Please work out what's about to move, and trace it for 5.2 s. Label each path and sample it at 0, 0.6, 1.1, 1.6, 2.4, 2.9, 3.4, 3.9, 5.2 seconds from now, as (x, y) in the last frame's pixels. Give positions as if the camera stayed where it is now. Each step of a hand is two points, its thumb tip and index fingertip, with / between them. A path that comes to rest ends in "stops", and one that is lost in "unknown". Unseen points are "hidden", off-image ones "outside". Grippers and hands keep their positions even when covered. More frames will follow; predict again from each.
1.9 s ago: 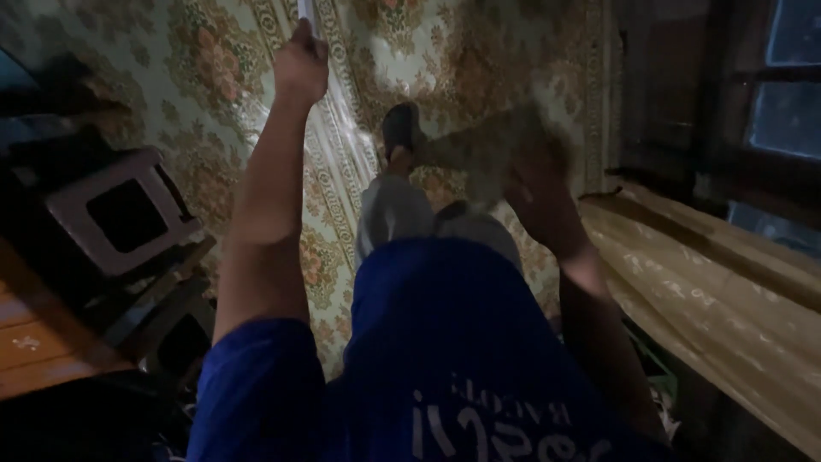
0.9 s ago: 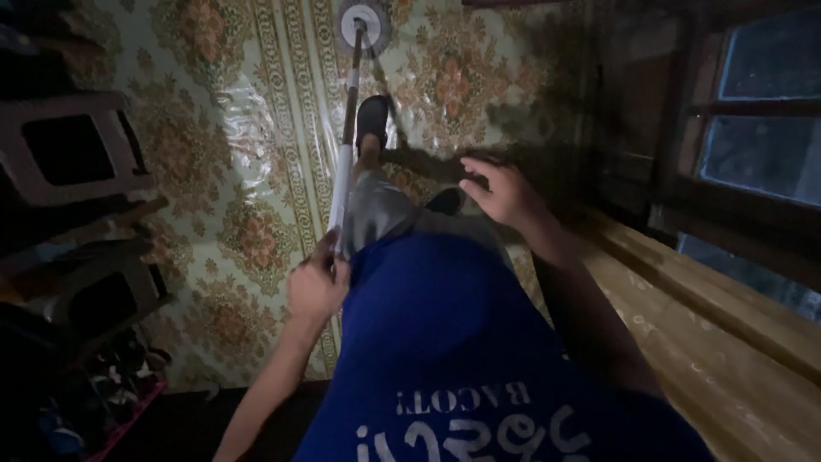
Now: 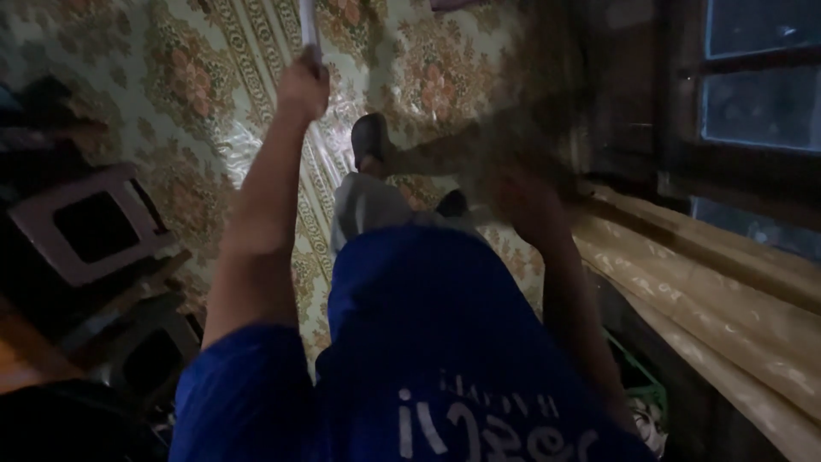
spin mop with white handle and round head: (308, 15) (381, 161) (392, 12) (402, 53) (428, 143) (147, 151) (190, 150) (472, 117) (162, 207)
left hand: (323, 64)/(315, 52) (361, 286)/(357, 251) (393, 105)/(382, 89) (419, 152)/(397, 141) (333, 272)/(330, 252) (202, 313)/(201, 296) (232, 304)/(230, 286) (261, 290)/(262, 265) (155, 362)/(172, 371)
right hand: (501, 192)/(501, 180) (483, 203)/(483, 176) (519, 191)/(522, 166) (479, 209)/(478, 190) (494, 225)/(501, 207) (234, 186)/(239, 170) (270, 182)/(280, 169) (543, 209)/(575, 200) (190, 223)/(199, 212)

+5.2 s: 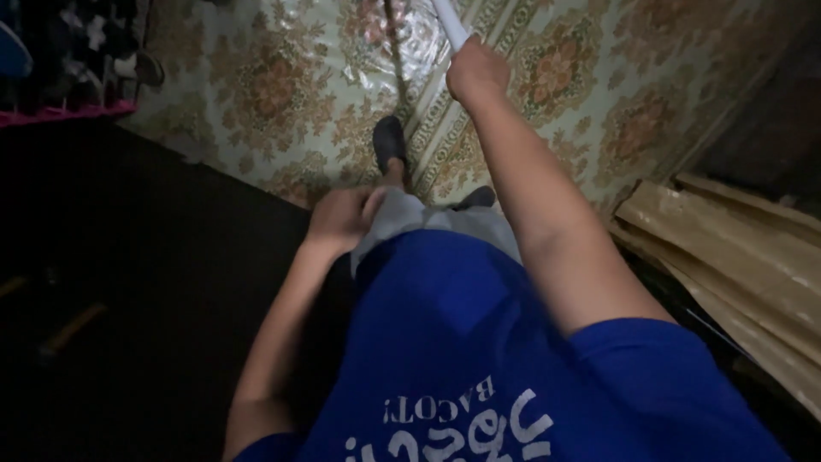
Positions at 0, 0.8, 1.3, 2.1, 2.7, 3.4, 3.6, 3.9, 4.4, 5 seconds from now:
spin mop with white handle and round head: (445, 10) (696, 225) (653, 206) (468, 70) (625, 195) (635, 216) (574, 151) (495, 63) (507, 74) (677, 272)
left hand: (383, 194)/(374, 209) (572, 259)/(563, 251) (510, 259)/(503, 253) (422, 233)/(414, 225) (545, 241)/(535, 234) (521, 245)/(514, 236) (501, 236)/(494, 231) (469, 227)/(464, 220) (490, 220)/(481, 215) (584, 258)/(572, 251)
right hand: (461, 58)/(470, 53) (714, 330)/(723, 329) (693, 314)/(708, 311) (481, 102)/(490, 93) (664, 306)/(671, 300) (693, 329)/(707, 322) (644, 250)/(659, 245) (545, 125)/(552, 110) (552, 144)/(554, 132) (715, 389)/(727, 398)

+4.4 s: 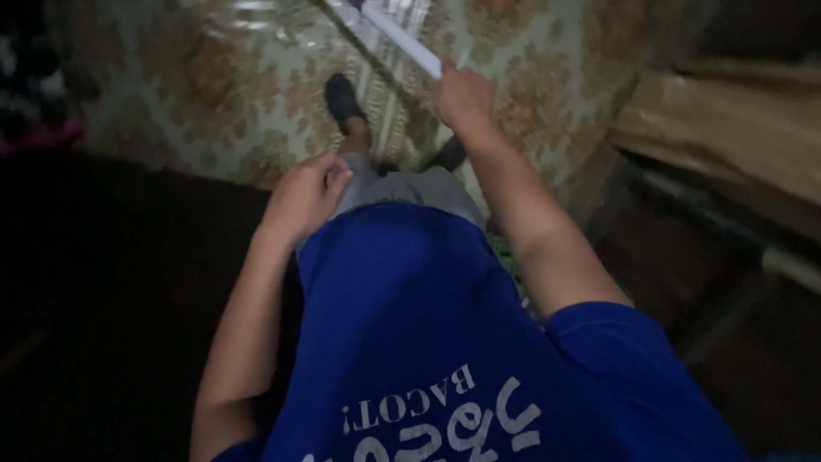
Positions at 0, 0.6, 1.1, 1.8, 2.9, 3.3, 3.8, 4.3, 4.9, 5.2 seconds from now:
spin mop with white handle and round head: (375, 13) (613, 194) (564, 162) (310, 21) (611, 181) (533, 121) outside outside (612, 129) (613, 103)
left hand: (348, 177)/(344, 173) (467, 199)/(457, 194) (412, 198)/(407, 193) (304, 188)/(299, 183) (419, 167)/(411, 161) (354, 161)/(354, 154) (303, 154)/(298, 154) (333, 134)/(329, 131) (453, 128)/(446, 123) (426, 126)/(419, 120)
right hand: (442, 82)/(445, 68) (658, 307)/(675, 314) (639, 266)/(661, 264) (365, 64)/(366, 53) (617, 284)/(625, 289) (580, 233)/(597, 235) (388, 57)/(393, 39) (442, 62)/(446, 41) (604, 226)/(610, 221) (603, 209)/(613, 199)

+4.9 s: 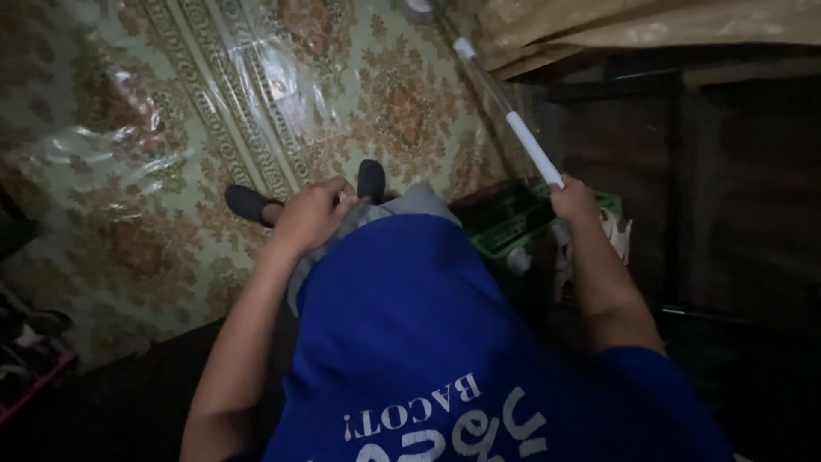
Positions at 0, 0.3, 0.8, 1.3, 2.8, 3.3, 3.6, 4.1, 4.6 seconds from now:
spin mop with white handle and round head: (503, 103) (489, 83) (289, 114) (85, 129) (368, 84) (100, 107) (9, 110) outside outside
left hand: (352, 199)/(345, 197) (330, 210)/(324, 207) (261, 241)/(261, 238) (194, 291)/(194, 289) (265, 216)/(261, 212) (146, 252)/(144, 248) (75, 252)/(60, 222) (30, 192)/outside outside
right hand: (549, 184)/(554, 176) (538, 171)/(543, 157) (393, 166)/(402, 153) (194, 164)/(187, 140) (423, 174)/(423, 145) (179, 198)/(176, 169) (98, 210)/(84, 189) (63, 179)/(48, 172) outside

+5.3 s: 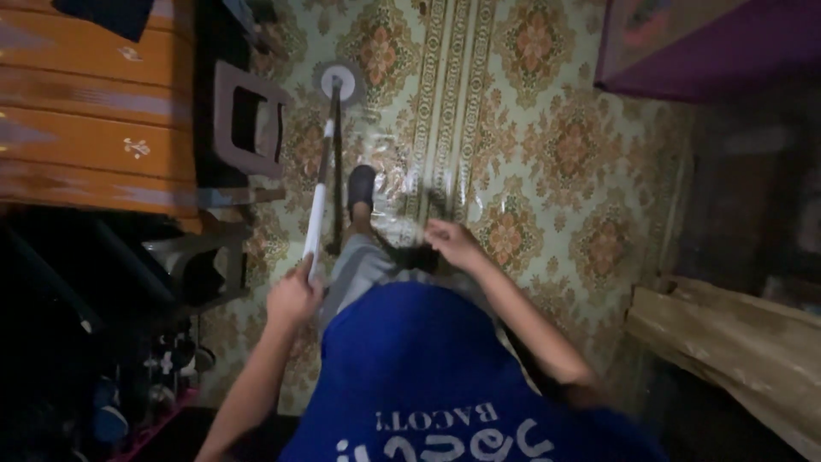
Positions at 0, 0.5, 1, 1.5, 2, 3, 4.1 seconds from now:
spin mop with white handle and round head: (322, 180) (327, 48) (329, 34) (322, 154) (325, 170) (367, 38) (364, 128)
left hand: (317, 280)/(307, 253) (331, 128)/(318, 103) (329, 102)/(318, 80) (311, 242)/(303, 221) (310, 265)/(304, 242) (361, 80)/(352, 61) (338, 213)/(332, 193)
right hand: (427, 235)/(426, 224) (470, 238)/(474, 219) (483, 237)/(487, 218) (457, 193)/(464, 168) (456, 206)/(463, 182) (507, 232)/(516, 218) (500, 249)/(505, 230)

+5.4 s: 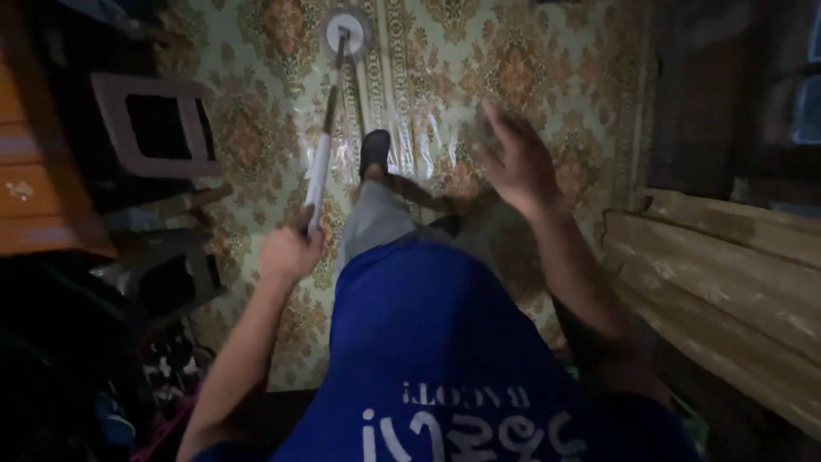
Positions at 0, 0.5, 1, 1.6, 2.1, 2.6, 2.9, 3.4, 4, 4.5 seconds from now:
spin mop with white handle and round head: (326, 131) (344, 143) (348, 8) (366, 59) (386, 181) (396, 35) (389, 5) (406, 76) (416, 120) outside
left hand: (318, 226)/(309, 204) (333, 234)/(327, 213) (348, 49)/(337, 29) (355, 149)/(348, 130) (372, 297)/(367, 271) (381, 120)/(375, 103) (394, 40)/(378, 29) (380, 180)/(375, 160) (398, 221)/(386, 200) (391, 43)/(376, 37)
right hand: (477, 144)/(488, 101) (485, 177)/(493, 139) (542, 216)/(557, 187) (534, 195)/(543, 166) (513, 183)/(514, 150) (559, 190)/(565, 164) (573, 216)/(582, 189) (542, 200)/(548, 172) (509, 208)/(514, 178) (553, 224)/(569, 195)

